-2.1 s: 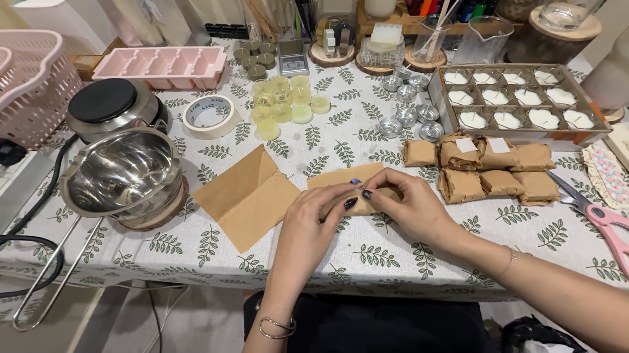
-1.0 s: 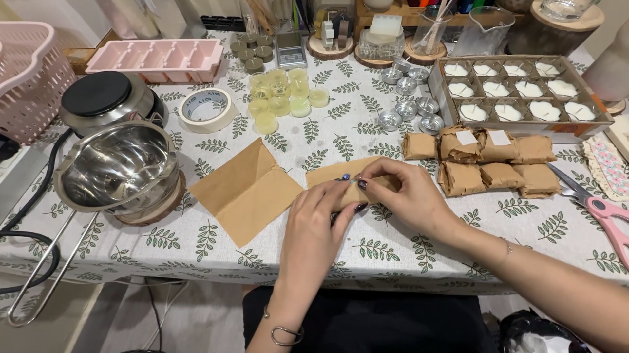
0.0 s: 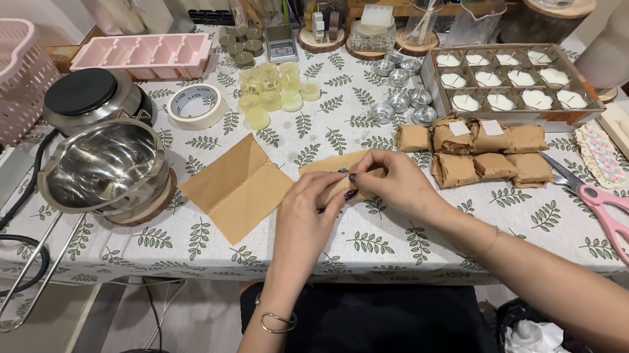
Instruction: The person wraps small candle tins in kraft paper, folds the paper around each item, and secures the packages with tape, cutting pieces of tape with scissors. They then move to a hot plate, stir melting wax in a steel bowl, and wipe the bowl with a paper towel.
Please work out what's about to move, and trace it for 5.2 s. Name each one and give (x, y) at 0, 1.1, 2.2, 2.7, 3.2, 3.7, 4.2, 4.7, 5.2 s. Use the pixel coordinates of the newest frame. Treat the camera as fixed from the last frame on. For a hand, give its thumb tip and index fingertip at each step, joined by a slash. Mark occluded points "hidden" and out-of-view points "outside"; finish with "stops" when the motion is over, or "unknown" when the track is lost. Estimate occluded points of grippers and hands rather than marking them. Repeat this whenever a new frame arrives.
kraft paper wrapping sheet: (342, 175) (346, 179) (347, 183) (343, 177) (339, 180) (339, 181) (343, 184) (347, 183) (346, 192)
left hand: (345, 193)/(341, 176) (355, 214)/(334, 169) (354, 209)/(336, 179) (346, 197)/(340, 191) (340, 191)/(332, 186) (338, 190)/(334, 181) (349, 207)/(340, 178) (348, 205)/(341, 181) (342, 200)/(341, 183)
right hand: (359, 180)/(359, 178) (364, 179)/(359, 173) (368, 167)/(359, 170) (363, 172)/(347, 176) (362, 197)/(342, 180) (361, 193)/(346, 183) (361, 188)/(348, 182) (355, 159)/(350, 143) (360, 180)/(354, 174)

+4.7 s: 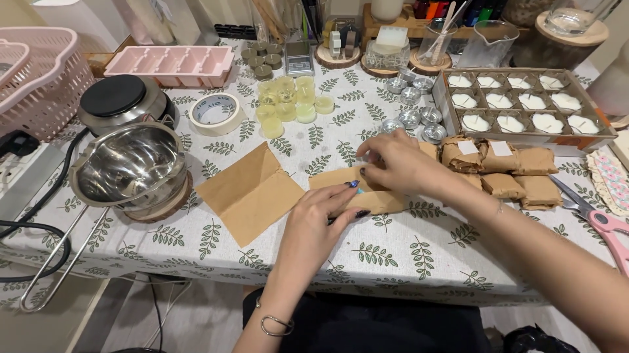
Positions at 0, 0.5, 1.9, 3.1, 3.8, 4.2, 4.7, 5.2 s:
kraft paper wrapping sheet: (358, 192) (356, 200) (352, 196) (355, 202) (356, 195) (355, 192) (354, 186) (352, 181)
left hand: (357, 213)/(352, 189) (352, 207)/(352, 191) (349, 212)/(350, 195) (353, 212)/(353, 195) (346, 212)/(349, 205) (361, 223)/(355, 202) (356, 201)/(352, 193) (352, 190)/(324, 165)
right hand: (366, 170)/(362, 155) (370, 189)/(365, 184) (374, 214)/(364, 195) (387, 232)/(365, 229) (374, 200)/(366, 200) (373, 195)/(366, 195) (372, 189)/(365, 179) (372, 183)/(365, 177)

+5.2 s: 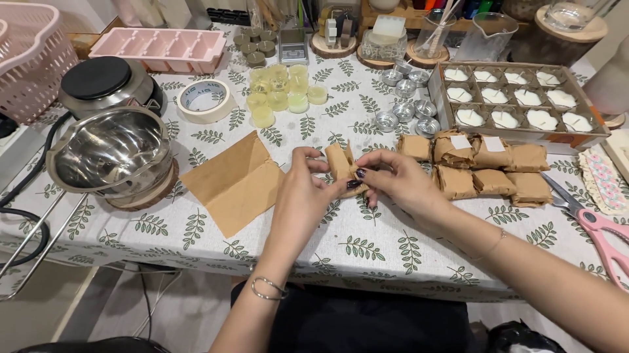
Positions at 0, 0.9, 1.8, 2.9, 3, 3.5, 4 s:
left hand: (345, 182)/(316, 156) (344, 181)/(340, 170) (340, 170)/(335, 168) (341, 178)/(319, 162) (340, 177)/(319, 164) (353, 210)/(336, 156) (345, 195)/(346, 163)
right hand: (365, 175)/(358, 169) (365, 176)/(358, 168) (358, 160)/(353, 156) (343, 163)/(342, 164) (349, 165)/(345, 163) (355, 173)/(348, 164) (355, 189)/(348, 176)

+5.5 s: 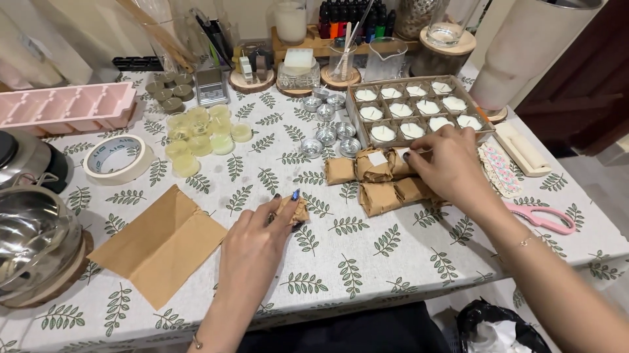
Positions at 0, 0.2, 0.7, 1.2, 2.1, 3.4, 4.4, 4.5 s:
kraft paper wrapping sheet: (294, 210) (294, 209) (293, 209) (294, 211) (290, 213) (300, 217) (284, 221) (283, 221)
roll of white masking tape: (118, 160) (118, 160) (118, 160) (118, 160) (148, 151) (286, 176) (307, 252) (310, 249)
left hand: (289, 229)/(291, 201) (289, 229)/(291, 200) (289, 228)/(289, 201) (283, 230)/(289, 202) (284, 228)/(291, 212) (292, 234)/(296, 214) (289, 233)/(285, 210) (289, 233)/(285, 214)
right hand: (413, 156)/(416, 149) (412, 158)/(413, 148) (413, 154)/(411, 147) (366, 147)/(368, 138) (159, 116)/(160, 113) (301, 155)/(290, 144) (302, 213)/(295, 206) (302, 211)/(293, 203)

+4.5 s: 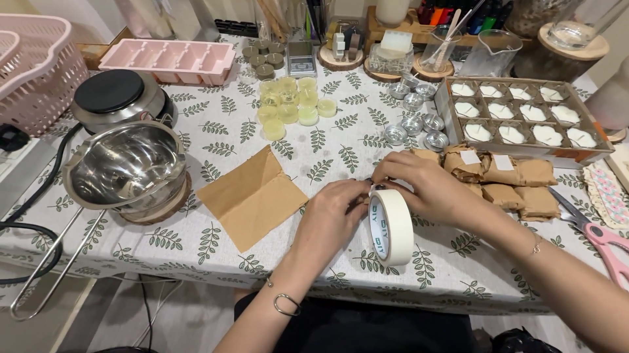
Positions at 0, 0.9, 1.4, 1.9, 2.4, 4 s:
kraft paper wrapping sheet: (364, 195) (363, 196) (371, 192) (378, 188) (383, 189) (378, 186)
roll of white masking tape: (391, 227) (386, 204) (389, 208) (392, 221) (397, 236) (398, 233)
pink-handled scissors: (593, 231) (593, 231) (593, 231) (593, 231) (593, 231) (582, 264)
left hand: (368, 208)/(367, 188) (370, 210)/(363, 173) (369, 207)/(369, 191) (369, 205)/(368, 191) (369, 208)/(372, 187) (379, 238)/(373, 182)
right hand: (384, 189)/(377, 180) (386, 184)/(380, 172) (390, 167)/(385, 161) (386, 255)/(382, 252) (393, 270)/(387, 265) (576, 288)/(538, 253)

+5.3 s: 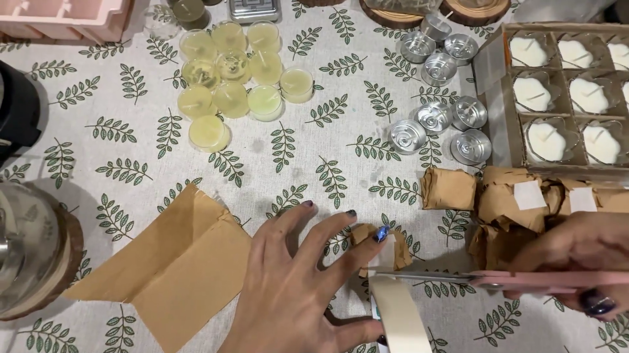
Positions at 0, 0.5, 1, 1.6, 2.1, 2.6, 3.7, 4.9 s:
kraft paper wrapping sheet: (381, 249) (382, 248) (389, 245) (386, 246) (388, 250) (388, 251) (390, 256) (393, 274)
roll of white masking tape: (398, 319) (399, 319) (402, 316) (385, 320) (395, 326) (398, 327) (394, 333) outside
pink-handled scissors: hidden hidden (506, 280) (498, 289) (505, 294) (493, 292) (487, 292) (535, 305)
left hand: (380, 331)/(372, 245) (383, 332)/(372, 242) (379, 335)/(376, 242) (358, 330)/(377, 239) (375, 339)/(377, 243) (390, 348)/(377, 245) (373, 342)/(382, 254) outside/(384, 271)

